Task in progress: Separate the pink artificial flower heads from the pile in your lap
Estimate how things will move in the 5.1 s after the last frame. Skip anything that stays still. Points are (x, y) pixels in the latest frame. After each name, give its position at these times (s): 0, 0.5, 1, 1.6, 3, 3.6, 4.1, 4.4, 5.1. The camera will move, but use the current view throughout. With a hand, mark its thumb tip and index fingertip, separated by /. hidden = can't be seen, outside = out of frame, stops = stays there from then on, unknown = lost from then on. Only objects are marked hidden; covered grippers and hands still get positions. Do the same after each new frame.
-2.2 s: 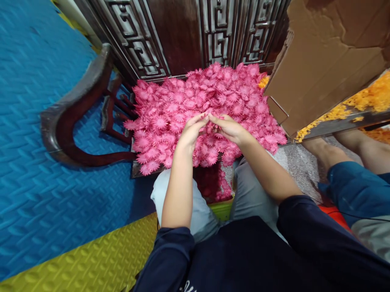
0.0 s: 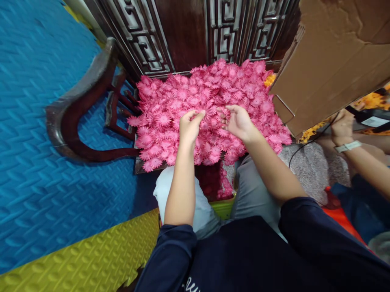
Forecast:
left hand: (204, 111)/(203, 117) (188, 102)/(184, 103) unknown
right hand: (224, 105)/(219, 111) (226, 101)/(229, 109) (207, 115)/(206, 117) (208, 113)/(211, 116) (211, 110)/(214, 113) (211, 110)/(211, 113) (219, 105)/(217, 108) (231, 100)/(229, 100) (213, 113)/(213, 112)

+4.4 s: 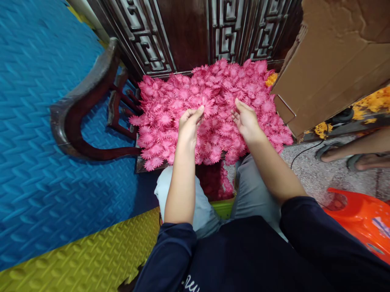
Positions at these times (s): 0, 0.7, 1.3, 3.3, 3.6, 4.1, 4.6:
pink artificial flower head: hidden (214, 111) (214, 114) (210, 118) (212, 116) (209, 110) hidden
left hand: (206, 106)/(196, 117) (211, 113)/(213, 111) (213, 114)/(213, 116) (209, 110)/(210, 113) (215, 110)/(209, 120) (211, 102)/(203, 124) (192, 99)/(189, 118)
right hand: (232, 100)/(230, 99) (214, 113)/(215, 112) (214, 113)/(214, 114) (208, 115)/(213, 118) (208, 111)/(215, 119) (210, 107)/(214, 121) (216, 104)/(220, 117)

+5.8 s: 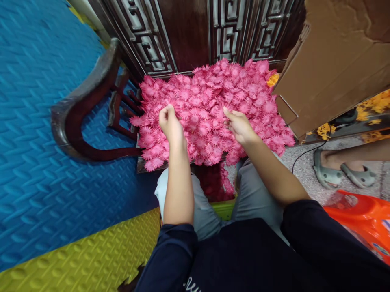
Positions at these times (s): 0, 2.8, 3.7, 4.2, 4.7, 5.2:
handful of pink artificial flowers: hidden hidden (148, 78) (179, 108) hidden hidden
left hand: (170, 104)/(174, 108) (182, 72)/(174, 62) (165, 91)/(154, 84) (187, 115)/(174, 106) (203, 100)/(192, 90) (180, 98)/(176, 100)
right hand: (221, 108)/(226, 115) (208, 122)/(212, 100) (254, 74)/(255, 70) unknown

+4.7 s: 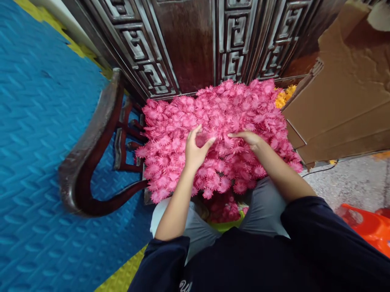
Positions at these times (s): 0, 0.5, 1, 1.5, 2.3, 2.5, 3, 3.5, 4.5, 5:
handful of pink artificial flowers: hidden hidden hidden hidden (199, 115) (202, 114) (227, 96) (232, 94) hidden hidden
small clump of pink artificial flowers: hidden hidden hidden hidden hidden hidden hidden hidden (210, 119) (196, 126)
left hand: (213, 139)/(201, 126) (189, 133)/(185, 135) (174, 136)/(163, 134) (191, 138)/(184, 135) (187, 139)/(185, 135) (188, 139)/(186, 135) (191, 139)/(191, 137) (192, 140)/(192, 137) (191, 138)/(191, 136) (191, 136)/(185, 124)

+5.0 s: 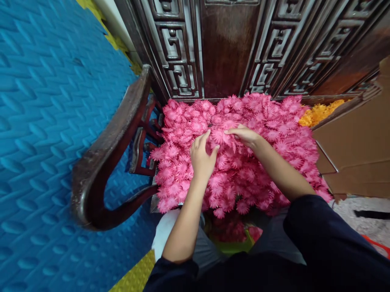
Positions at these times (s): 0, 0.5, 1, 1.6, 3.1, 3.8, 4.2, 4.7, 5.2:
small clump of pink artificial flowers: (224, 136) (241, 148) (245, 151) (237, 156) hidden hidden hidden hidden hidden
left hand: (216, 146)/(211, 132) (230, 160)/(233, 149) (232, 160)/(233, 162) (233, 155)/(228, 165) (238, 158)/(237, 157) (234, 157)/(236, 159) (234, 157)/(233, 154) (235, 158)/(232, 161) (238, 160)/(238, 159)
right hand: (222, 135)/(228, 131) (236, 148)/(241, 150) (239, 145)/(236, 146) (238, 153)/(234, 151) (249, 166)/(244, 167) (241, 155)/(239, 161) (239, 158)/(235, 155) (244, 163)/(239, 158) (246, 156)/(244, 153)

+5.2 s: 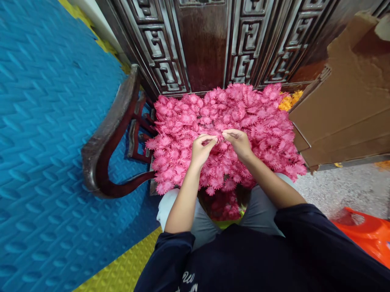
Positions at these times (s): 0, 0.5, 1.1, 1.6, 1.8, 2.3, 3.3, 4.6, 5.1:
pink artificial flower head: (219, 135) (219, 137) (219, 136) (219, 137) (219, 136) (218, 136) (216, 135) (208, 131) (214, 135)
left hand: (217, 139)/(218, 139) (218, 139)/(216, 140) (217, 140)/(217, 140) (220, 140)/(216, 141) (220, 140)/(217, 140) (217, 140)/(216, 141) (211, 136)/(211, 140) (204, 135)/(200, 132) (210, 139)/(210, 131)
right hand: (221, 134)/(222, 133) (220, 136)/(219, 136) (221, 135)/(221, 134) (221, 136)/(220, 136) (221, 136)/(221, 135) (220, 136)/(220, 136) (219, 134)/(221, 136) (230, 147)/(224, 145) (216, 138)/(220, 138)

